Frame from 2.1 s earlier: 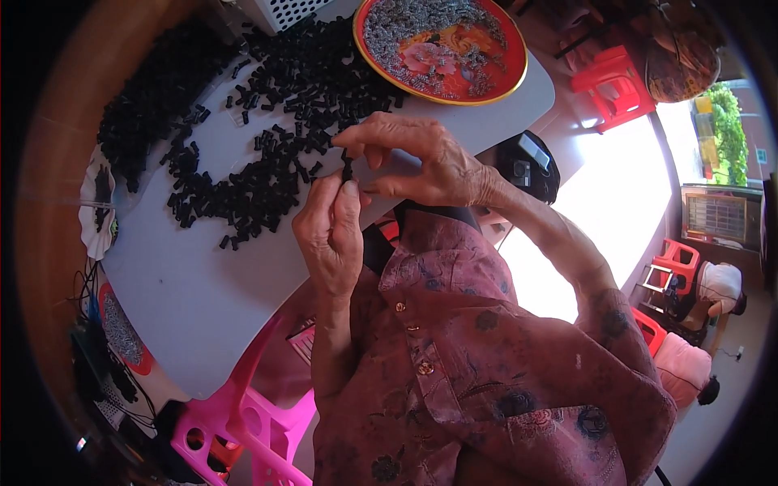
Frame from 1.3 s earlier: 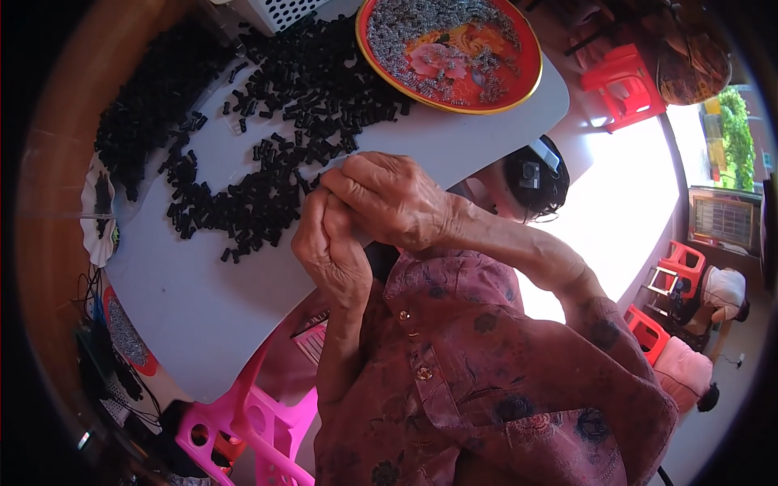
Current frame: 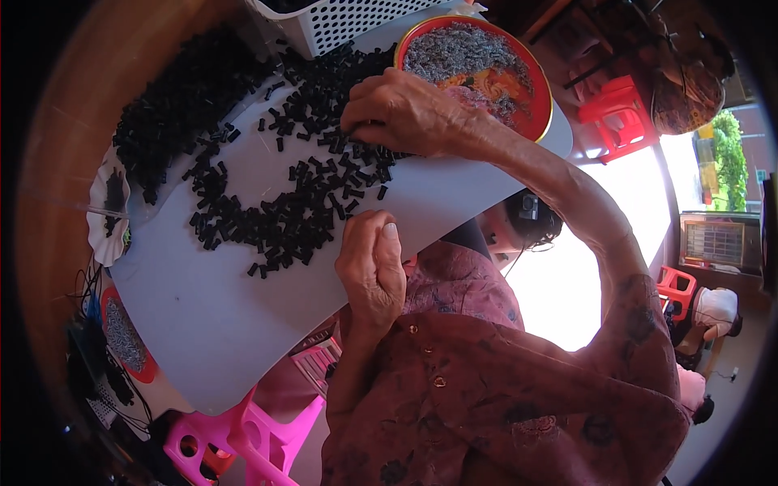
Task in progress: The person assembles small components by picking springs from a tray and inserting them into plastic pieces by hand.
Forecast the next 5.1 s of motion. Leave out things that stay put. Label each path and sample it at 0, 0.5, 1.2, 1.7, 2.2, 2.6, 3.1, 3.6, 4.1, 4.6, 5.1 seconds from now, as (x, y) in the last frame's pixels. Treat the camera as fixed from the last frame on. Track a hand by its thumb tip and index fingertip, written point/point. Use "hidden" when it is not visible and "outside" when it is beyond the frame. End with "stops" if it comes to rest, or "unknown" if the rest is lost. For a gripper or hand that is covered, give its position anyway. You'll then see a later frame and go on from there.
small black plastic piece: hidden hidden (354, 206) (354, 212) (357, 227) (357, 227) (361, 224) (359, 225) (364, 224) stops
left hand: (384, 226)/(390, 220) (386, 224)/(387, 218) (354, 212)/(356, 194) (354, 221)/(355, 211) (357, 233)/(360, 220) (360, 234)/(357, 222) (362, 231)/(363, 223) (360, 232)/(360, 223) (365, 231)/(364, 220) stops
right hand: (357, 137)/(349, 130) (344, 146)/(341, 142) (363, 204)/(349, 196) (375, 210)/(364, 192) (416, 161)/(402, 147) (414, 183)/(405, 173) (467, 96)/(463, 94) (469, 93)/(463, 84) (450, 94)/(440, 90) (449, 88)/(444, 90) (450, 98)/(443, 94)

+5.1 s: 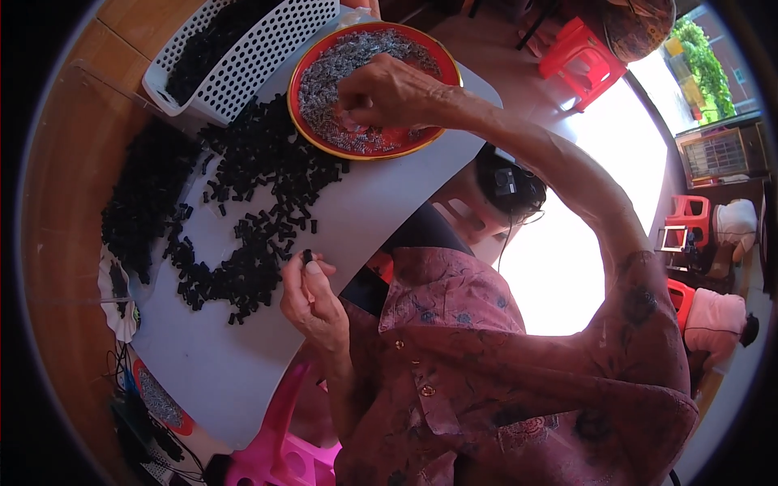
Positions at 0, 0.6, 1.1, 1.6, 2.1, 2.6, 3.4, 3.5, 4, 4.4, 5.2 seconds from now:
right hand: (352, 112)/(346, 111) (325, 240)/(312, 241) (325, 217)/(310, 213) (327, 237)/(315, 234) (318, 249)/(304, 240) (315, 244)/(302, 238) (311, 247)/(301, 244) (312, 248)/(302, 246) (314, 249)/(302, 252) (327, 260)/(293, 239) (315, 276)/(293, 254)

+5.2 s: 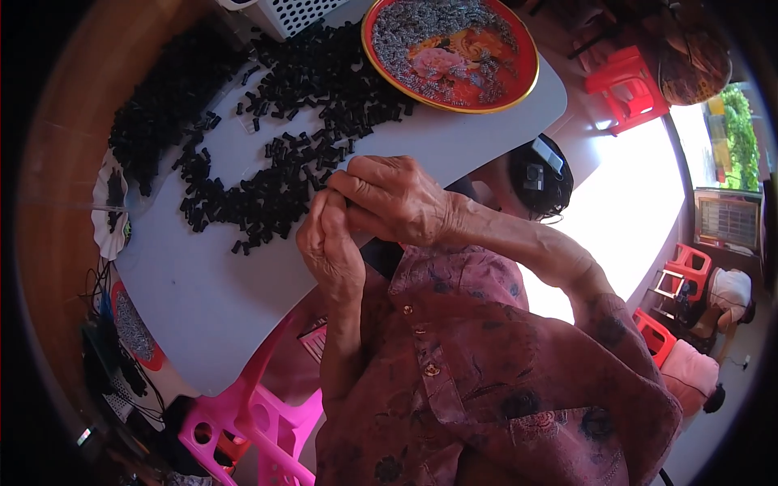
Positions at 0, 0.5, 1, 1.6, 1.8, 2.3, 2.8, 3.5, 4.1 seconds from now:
small black plastic piece: hidden hidden hidden (268, 115) (272, 119) (321, 183) (353, 203) (346, 205) (347, 206)
left hand: (333, 198)/(344, 196) (317, 194)/(341, 195) (340, 209)/(365, 209) (357, 206)/(374, 201) (350, 203)/(367, 200) (313, 191)/(307, 176) (350, 210)/(362, 206) (349, 211)/(350, 200) (347, 211)/(349, 204)
right hand: (348, 216)/(333, 185) (351, 204)/(327, 174) outside (280, 112)/(271, 107) (290, 118)/(279, 110) (337, 194)/(318, 177) (357, 179)/(349, 172) (478, 31)/(474, 21) (480, 30)/(468, 23)

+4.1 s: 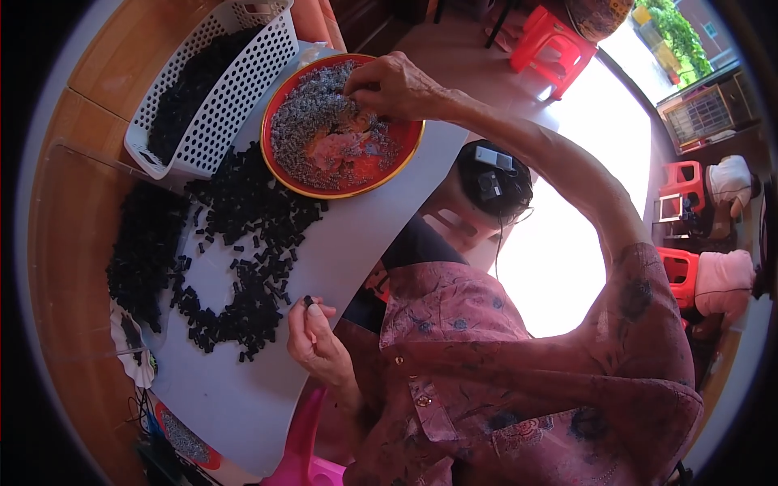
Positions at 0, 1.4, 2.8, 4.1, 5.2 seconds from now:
left hand: (310, 306)/(311, 298) (318, 304)/(318, 294) (319, 304)/(319, 293) (316, 306)/(320, 294) (315, 301)/(323, 287)
right hand: (360, 94)/(348, 91) (315, 291)/(306, 291) (306, 282)/(295, 275) (311, 292)/(313, 291) (310, 286)/(313, 283)

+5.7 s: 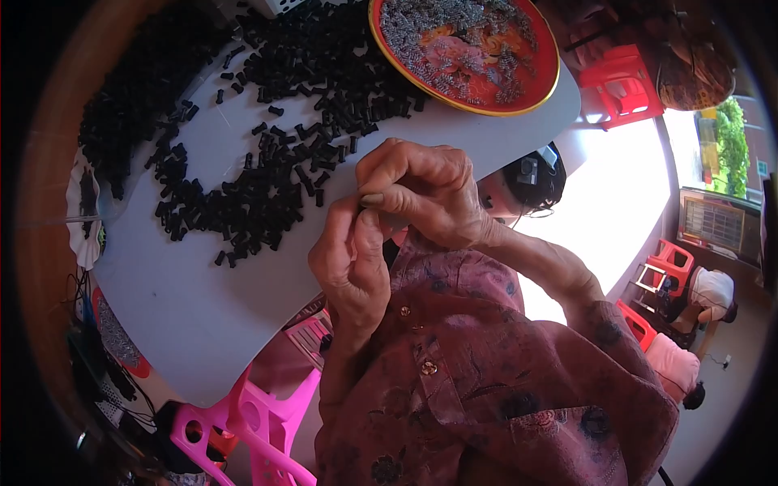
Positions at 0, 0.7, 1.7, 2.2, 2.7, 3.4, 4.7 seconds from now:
small black plastic piece: (362, 207) (366, 206) (364, 199) (362, 208) (376, 182) hidden hidden
left hand: (364, 211)/(368, 196) (369, 210)/(370, 194) (347, 208)/(362, 200) (346, 210)/(359, 197) (343, 218)/(377, 205) (382, 213)/(391, 211) (312, 212)/(323, 200)
right hand: (373, 197)/(374, 197) (377, 199)/(363, 188) (376, 223)/(358, 180) (367, 230)/(357, 192) (369, 203)/(358, 155) (266, 78)/(261, 70) (316, 159)/(286, 144)

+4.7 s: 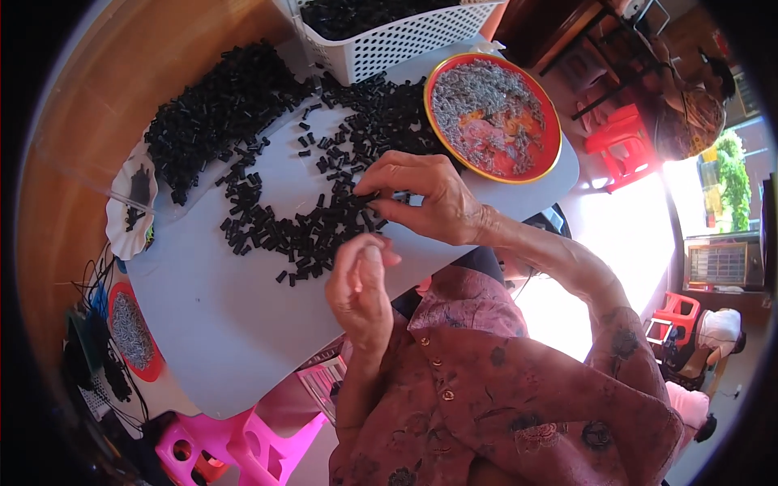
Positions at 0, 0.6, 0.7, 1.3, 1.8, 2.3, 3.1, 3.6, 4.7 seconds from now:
small black plastic piece: (366, 199) (393, 228) (390, 232) (389, 232) (393, 233) (395, 234) (397, 235) (399, 234) (404, 238)
left hand: (372, 248)/(380, 240) (385, 238)/(379, 222) (385, 240)/(378, 222) (389, 240)/(387, 229) (392, 240)/(390, 229) (395, 241)/(393, 229) (397, 242)/(394, 228) (398, 241)/(395, 227) (407, 244)/(401, 229)
right hand: (379, 208)/(360, 193) (404, 240)/(396, 221) (403, 240)/(395, 225) (493, 139)/(488, 128) (488, 131)/(487, 123) (490, 124)/(494, 122) (487, 127)/(485, 123) (488, 128)/(485, 123) (421, 233)/(410, 222)

